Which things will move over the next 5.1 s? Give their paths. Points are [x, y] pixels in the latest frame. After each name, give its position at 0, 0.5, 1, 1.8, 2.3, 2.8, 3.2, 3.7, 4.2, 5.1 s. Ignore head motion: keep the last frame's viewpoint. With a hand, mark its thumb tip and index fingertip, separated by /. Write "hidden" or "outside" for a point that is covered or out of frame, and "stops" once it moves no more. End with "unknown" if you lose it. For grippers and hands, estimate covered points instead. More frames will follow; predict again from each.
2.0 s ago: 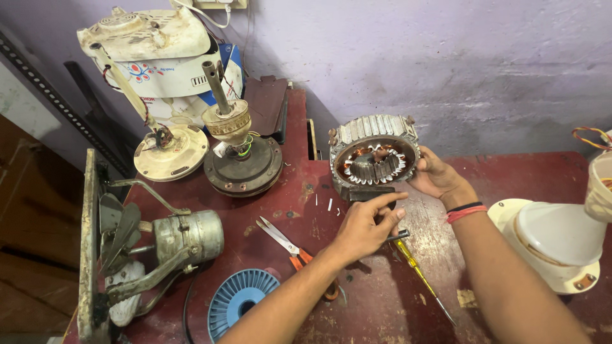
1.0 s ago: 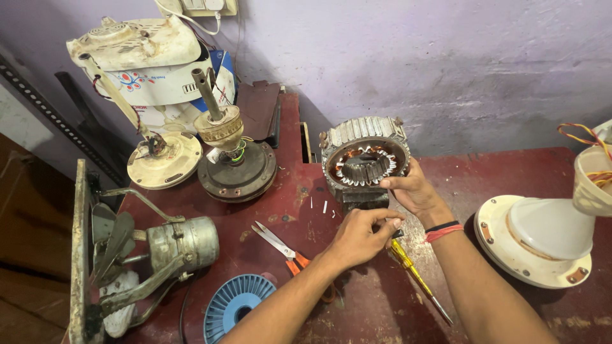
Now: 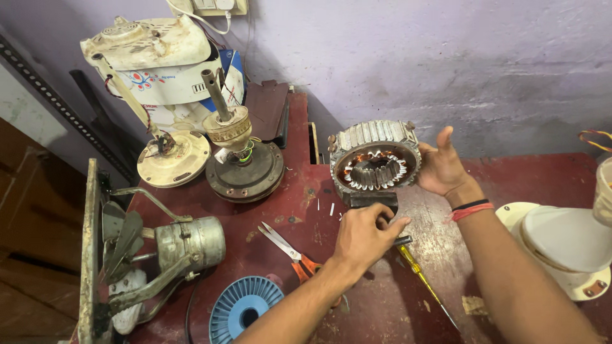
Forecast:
left hand: [409, 221]/[391, 216] [391, 206]/[386, 207] [290, 140]/[311, 144] [335, 126]/[363, 138] [336, 128]/[361, 137] [334, 131]/[356, 137] [335, 133]/[354, 140] [335, 134]/[356, 140] [334, 137]/[354, 144] [336, 133]/[360, 140]
right hand: [453, 131]/[390, 143] [452, 102]/[398, 127] [402, 197]/[406, 192] [391, 192]/[396, 190] [391, 185]/[395, 190] [389, 186]/[391, 190] [381, 199]/[385, 190] [378, 191]/[380, 187] [381, 194]/[381, 191] [386, 189]/[389, 188]

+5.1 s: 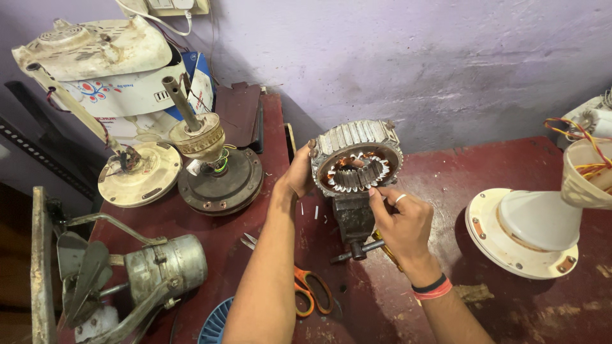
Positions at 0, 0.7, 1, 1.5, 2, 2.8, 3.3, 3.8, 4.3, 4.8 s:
left hand: [316, 136]/[340, 140] [315, 138]/[337, 139] [315, 139]/[339, 140] [316, 139]/[339, 140] [317, 140]/[341, 141] [275, 119]/[288, 119] [396, 206]/[379, 208] [397, 213]/[395, 214] [379, 196]/[372, 194] [370, 199]/[370, 191]
right hand: [373, 190]/[376, 189] [378, 183]/[381, 188] [379, 184]/[382, 190] [383, 192]/[387, 201] [371, 184]/[380, 139] [373, 191]/[377, 146] [382, 186]/[374, 148] [378, 186]/[375, 150] [379, 188]/[377, 155] [378, 190]/[377, 155]

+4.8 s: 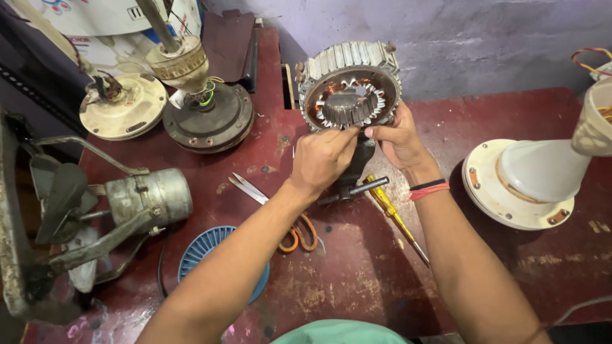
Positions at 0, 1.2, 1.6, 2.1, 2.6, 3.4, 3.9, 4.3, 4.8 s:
left hand: [356, 140]/[356, 130] [363, 149]/[374, 129] [363, 153]/[380, 129] [372, 155]/[382, 133] [381, 160]/[384, 137] [361, 137]/[352, 134] [351, 132]/[353, 119] [351, 138]/[356, 113] [357, 138]/[354, 109]
right hand: [367, 133]/[370, 95] [375, 166]/[380, 167] [377, 203]/[378, 202] [375, 227]/[379, 224] [375, 218]/[380, 223] [384, 120]/[391, 133] [370, 121]/[374, 130] [424, 92]/[413, 95] [421, 52]/[360, 72]

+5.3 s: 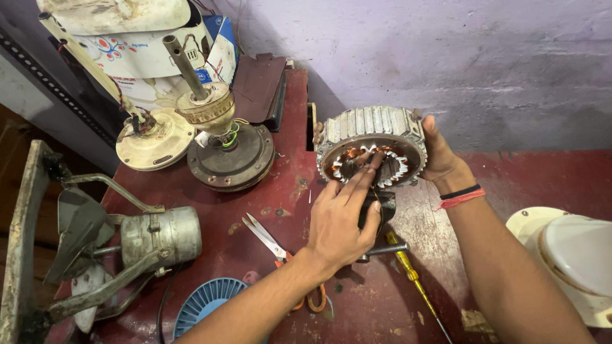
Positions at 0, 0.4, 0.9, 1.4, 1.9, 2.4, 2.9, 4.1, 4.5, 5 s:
left hand: [376, 205]/[370, 168] [368, 205]/[366, 187] [361, 208]/[370, 184] [365, 211]/[368, 181] [383, 208]/[375, 196] [380, 205]/[375, 192] [381, 205]/[378, 196] stops
right hand: [431, 120]/[383, 126] [436, 116]/[380, 130] [438, 126]/[381, 140] [442, 137]/[379, 147] [452, 131]/[386, 125] [462, 127]/[388, 124] [458, 124]/[389, 127] [388, 146]/[375, 138] [389, 144]/[375, 138] [390, 140]/[378, 137]

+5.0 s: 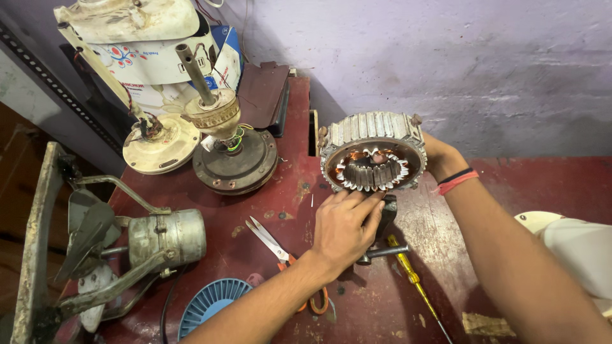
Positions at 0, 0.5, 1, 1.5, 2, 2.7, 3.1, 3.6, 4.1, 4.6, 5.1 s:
left hand: [380, 205]/[380, 198] [380, 205]/[379, 197] [393, 221]/[395, 208] [398, 229]/[402, 219] [400, 235]/[406, 225] [384, 213]/[387, 199] [376, 206]/[377, 195] [370, 206]/[373, 197] [364, 212]/[377, 193] [369, 227]/[393, 199] [369, 224]/[390, 195]
right hand: [390, 144]/[378, 141] [414, 142]/[389, 143] [436, 151]/[401, 147] [389, 189]/[395, 153] [387, 192]/[397, 147] [388, 194]/[395, 151] [390, 191]/[398, 151] [412, 200]/[426, 181] [389, 208]/[393, 206] [389, 254]/[391, 252] [380, 294]/[382, 292]

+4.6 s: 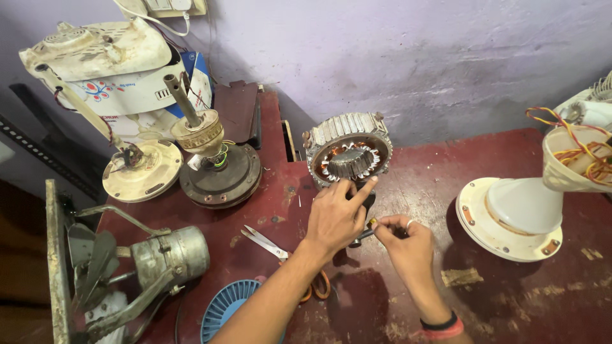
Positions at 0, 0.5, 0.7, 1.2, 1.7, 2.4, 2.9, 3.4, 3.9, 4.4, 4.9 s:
blue plastic spool of copper wire: [238, 313] [238, 313] [238, 313] [238, 313] [238, 313] [238, 313] [238, 313] [238, 313] [250, 323] [291, 254] [291, 209]
left hand: [360, 205]/[374, 178] [359, 202]/[372, 175] [359, 201]/[371, 174] [357, 202]/[371, 175] [358, 202]/[372, 173] [363, 203]/[375, 179] [363, 200]/[372, 182] [328, 226]/[325, 195] outside/[260, 273] [296, 304]/[277, 207] [291, 255]/[286, 167]
right hand: [378, 225]/[379, 224] [377, 260]/[378, 259] [368, 256]/[369, 256] [366, 257]/[366, 256] [367, 265]/[369, 265] [373, 266]/[376, 266] [374, 242]/[378, 243] [362, 269]/[364, 259] [296, 342]/[287, 302] [319, 275]/[316, 245] [323, 225]/[326, 210]

